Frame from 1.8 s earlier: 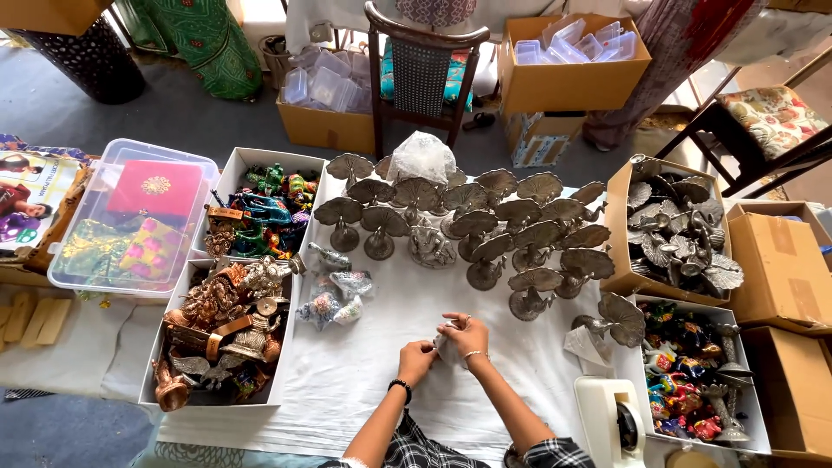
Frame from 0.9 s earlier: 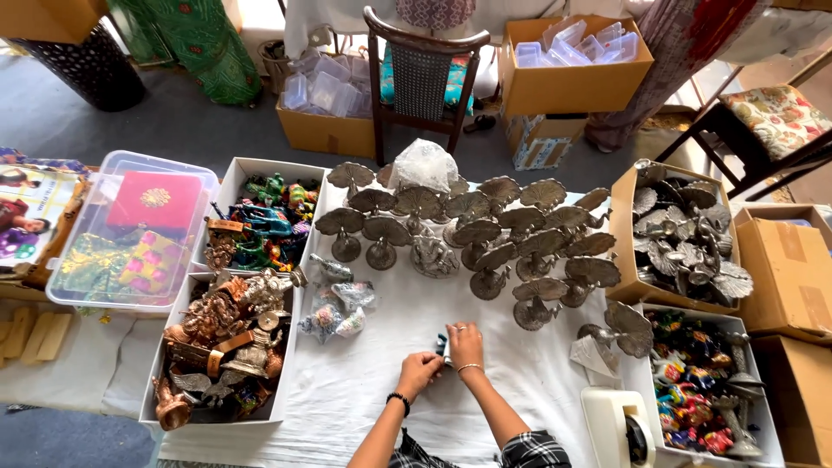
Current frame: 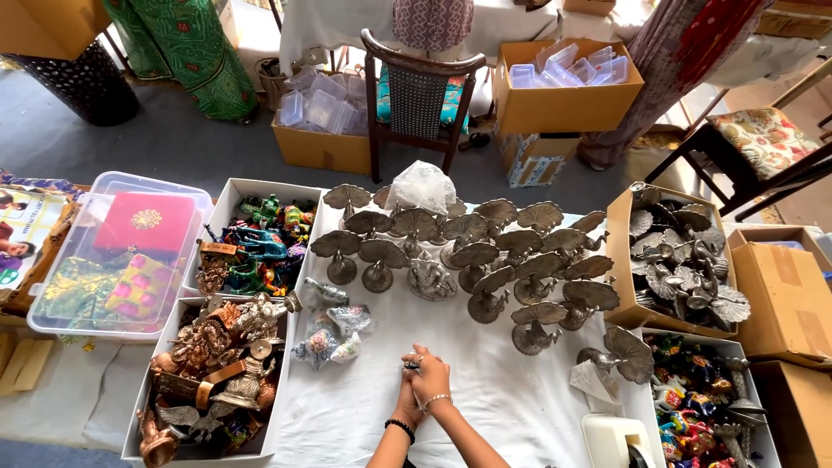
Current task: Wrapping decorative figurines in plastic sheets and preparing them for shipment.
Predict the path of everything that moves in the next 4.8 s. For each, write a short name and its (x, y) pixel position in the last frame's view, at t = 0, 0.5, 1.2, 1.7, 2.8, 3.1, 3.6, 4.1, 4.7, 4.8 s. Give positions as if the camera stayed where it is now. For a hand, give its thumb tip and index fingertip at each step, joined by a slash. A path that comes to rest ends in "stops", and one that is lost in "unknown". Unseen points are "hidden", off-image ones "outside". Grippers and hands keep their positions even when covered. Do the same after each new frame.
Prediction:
small teal painted elephant figurine: (411, 368) (426, 366) (446, 362) (458, 367) (442, 372) (438, 380) (439, 380) (440, 380) (447, 358) (444, 357)
small white wiping cloth: (424, 374) (418, 371) (453, 337) (477, 349) (456, 366) (449, 350) (432, 367) (455, 369) (466, 360) (466, 360)
left hand: (411, 357)/(430, 347) (422, 362)/(438, 350) (443, 363)/(440, 359) (450, 371)/(446, 359) (434, 369)/(436, 356) (436, 375)/(438, 363) (442, 381)/(435, 362) (447, 387)/(441, 361) (436, 333)/(450, 320) (434, 335)/(451, 322)
right hand: (411, 369)/(408, 351) (414, 371)/(412, 347) (446, 342)/(455, 341) (468, 344)/(465, 346) (450, 378)/(456, 344) (449, 358)/(455, 342) (446, 363)/(444, 352) (449, 378)/(454, 358) (464, 369)/(461, 343) (465, 370)/(466, 340)

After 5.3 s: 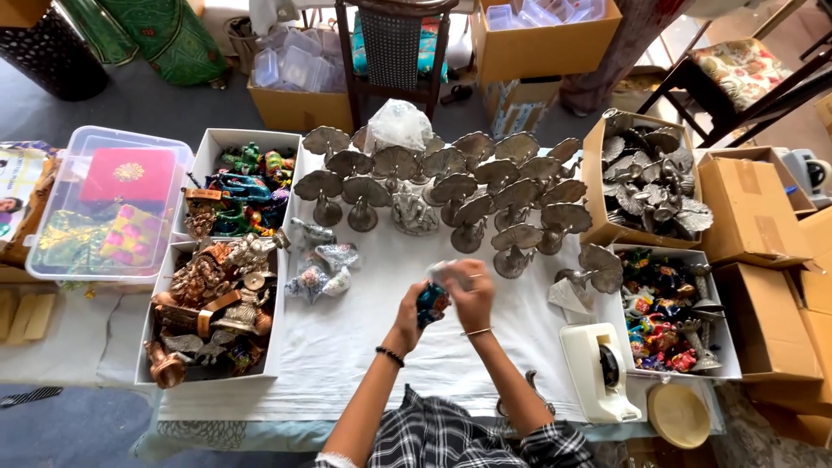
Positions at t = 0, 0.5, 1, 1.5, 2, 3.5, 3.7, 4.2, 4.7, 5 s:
small teal painted elephant figurine: (430, 303) (442, 316) (431, 322) (438, 322) (431, 325) (428, 329) (424, 326) (432, 344) (435, 336) (437, 331)
small white wiping cloth: (441, 273) (450, 297) (467, 326) (451, 305) (442, 317) (441, 286) (463, 266) hidden hidden hidden
left hand: (419, 281)/(436, 281) (432, 293)/(451, 293) (415, 299)/(435, 291) (431, 302)/(441, 298) (425, 308)/(433, 305) (416, 305)/(436, 307) (411, 304)/(431, 302) (411, 313)/(431, 306) (425, 301)/(441, 301) (430, 306)/(444, 308)
right hand: (450, 276)/(450, 265) (458, 310)/(446, 297) (468, 323)/(455, 313) (455, 320)/(443, 302) (437, 325)/(433, 320) (436, 295)/(437, 282) (452, 280)/(458, 255) (413, 311)/(410, 315) (421, 309)/(421, 306) (437, 301)/(440, 304)

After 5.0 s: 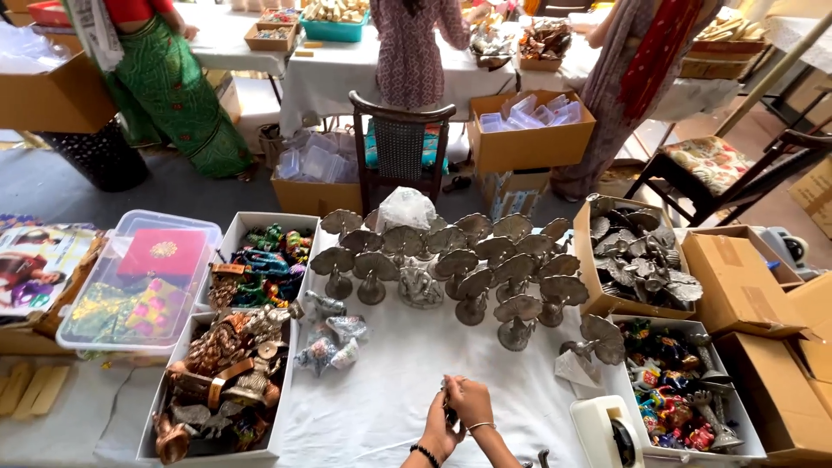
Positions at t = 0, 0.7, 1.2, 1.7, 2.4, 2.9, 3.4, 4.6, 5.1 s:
small teal painted elephant figurine: (450, 411) (457, 403) (453, 408) (459, 414) (440, 414) (426, 404) (431, 399) hidden hidden
small white wiping cloth: hidden (460, 377) (459, 394) hidden hidden hidden hidden (442, 426) (434, 419)
left hand: (442, 382)/(456, 386) (447, 386)/(459, 388) (451, 380)/(456, 379) (452, 392)/(454, 395) (432, 387)/(453, 392) (418, 391)/(437, 389) (421, 389)/(440, 388) (428, 391)/(451, 400) (432, 420)/(448, 427)
right hand: (449, 377)/(453, 381) (459, 381)/(462, 377) (458, 396)/(458, 380) (471, 398)/(464, 400) (444, 398)/(441, 386) (421, 417)/(419, 395) (435, 395)/(435, 392) (450, 388)/(450, 386) (435, 384)/(442, 395)

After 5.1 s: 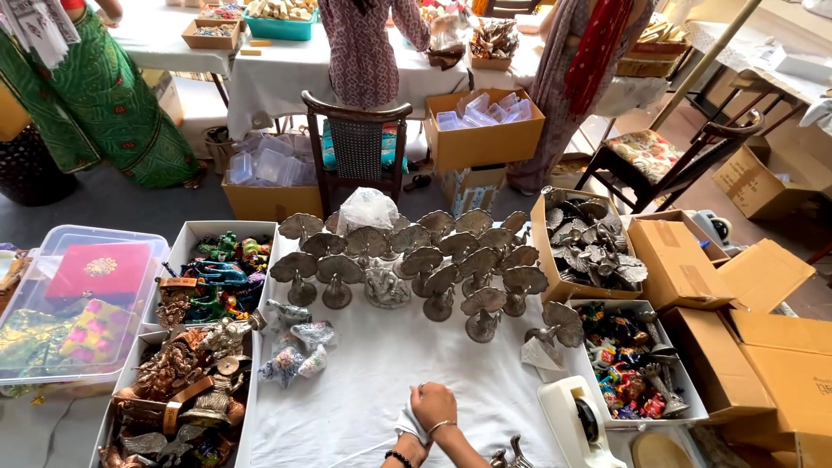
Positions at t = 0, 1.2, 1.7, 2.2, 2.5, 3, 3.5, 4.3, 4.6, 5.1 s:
small teal painted elephant figurine: hidden hidden (437, 410) (433, 419) (431, 425) (427, 435) hidden hidden hidden (403, 424)
small white wiping cloth: (411, 421) (416, 431) (435, 389) (418, 406) hidden hidden hidden (402, 412) (413, 407) (415, 414)
left hand: (408, 422)/(425, 428) (453, 424)/(448, 414) (429, 414)/(442, 406) unknown
right hand: (409, 387)/(418, 396) (415, 412)/(425, 411) (432, 371)/(443, 385) (408, 404)/(417, 398) (397, 378)/(403, 367) (430, 435)/(425, 422) (408, 392)/(411, 399) (399, 421)/(394, 402) (403, 408)/(410, 400) (409, 426)/(405, 408)

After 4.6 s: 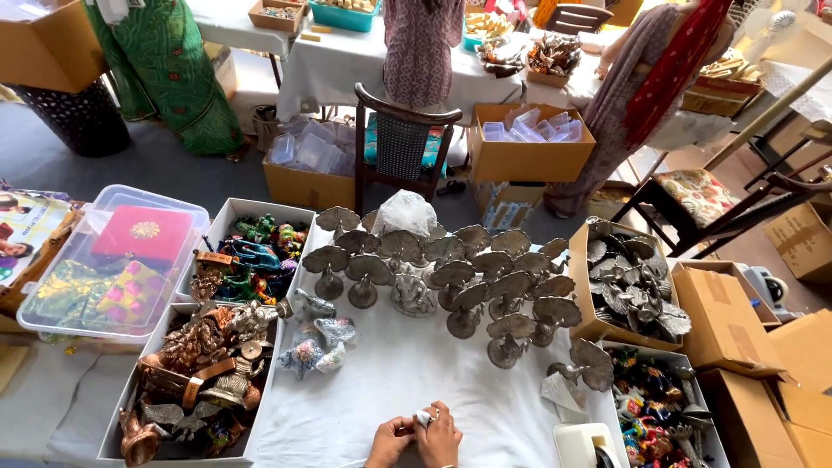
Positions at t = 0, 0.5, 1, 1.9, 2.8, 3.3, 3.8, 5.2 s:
small teal painted elephant figurine: hidden (410, 432) (414, 436) (421, 444) (424, 407) (418, 415) (414, 418) (422, 421)
small white wiping cloth: (424, 417) (425, 424) (425, 414) (423, 430) (439, 381) (444, 422) (429, 432) (430, 405)
left hand: (420, 431)/(421, 420) (412, 412)/(411, 416) (426, 439)/(424, 432) (421, 439)/(421, 426) (415, 408)/(416, 421) (403, 390)/(405, 406) (406, 401)/(408, 420) (410, 425)/(403, 412)
right hand: (414, 416)/(422, 409) (418, 436)/(415, 416) (426, 420)/(428, 415) (418, 427)/(424, 410) (435, 373)/(446, 372) (437, 439)/(438, 415) (432, 433)/(433, 419) (448, 425)/(439, 402)

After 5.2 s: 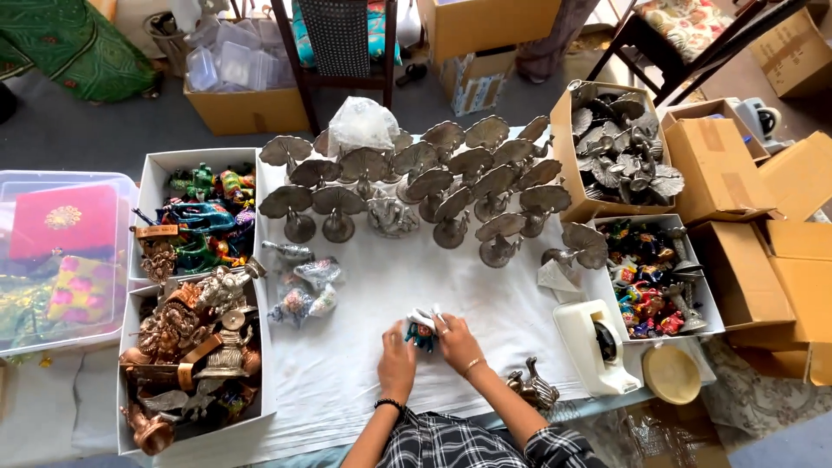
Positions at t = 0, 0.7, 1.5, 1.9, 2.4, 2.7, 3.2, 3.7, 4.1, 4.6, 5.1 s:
small white wiping cloth: (426, 319) (484, 314) (423, 313) (437, 310) (419, 324) (429, 317) (418, 327) (425, 317) (425, 325) (429, 317) (440, 290)
left hand: (411, 341)/(402, 330) (429, 334)/(425, 322) (414, 336)/(403, 320) (409, 343)/(411, 324) (404, 344)/(405, 324) (407, 341)/(402, 320) (413, 339)/(400, 312) (426, 338)/(418, 328) (421, 342)/(417, 335) (418, 340)/(420, 323) (415, 330)/(412, 314)
right hand: (447, 333)/(435, 315) (494, 315)/(494, 314) (435, 318)/(424, 312) (440, 307)/(440, 309) (436, 329)/(414, 319) (450, 321)/(424, 327) (431, 343)/(415, 335) (438, 337)/(422, 320) (422, 322)/(429, 326) (439, 325)/(426, 324) (438, 304)/(432, 305)

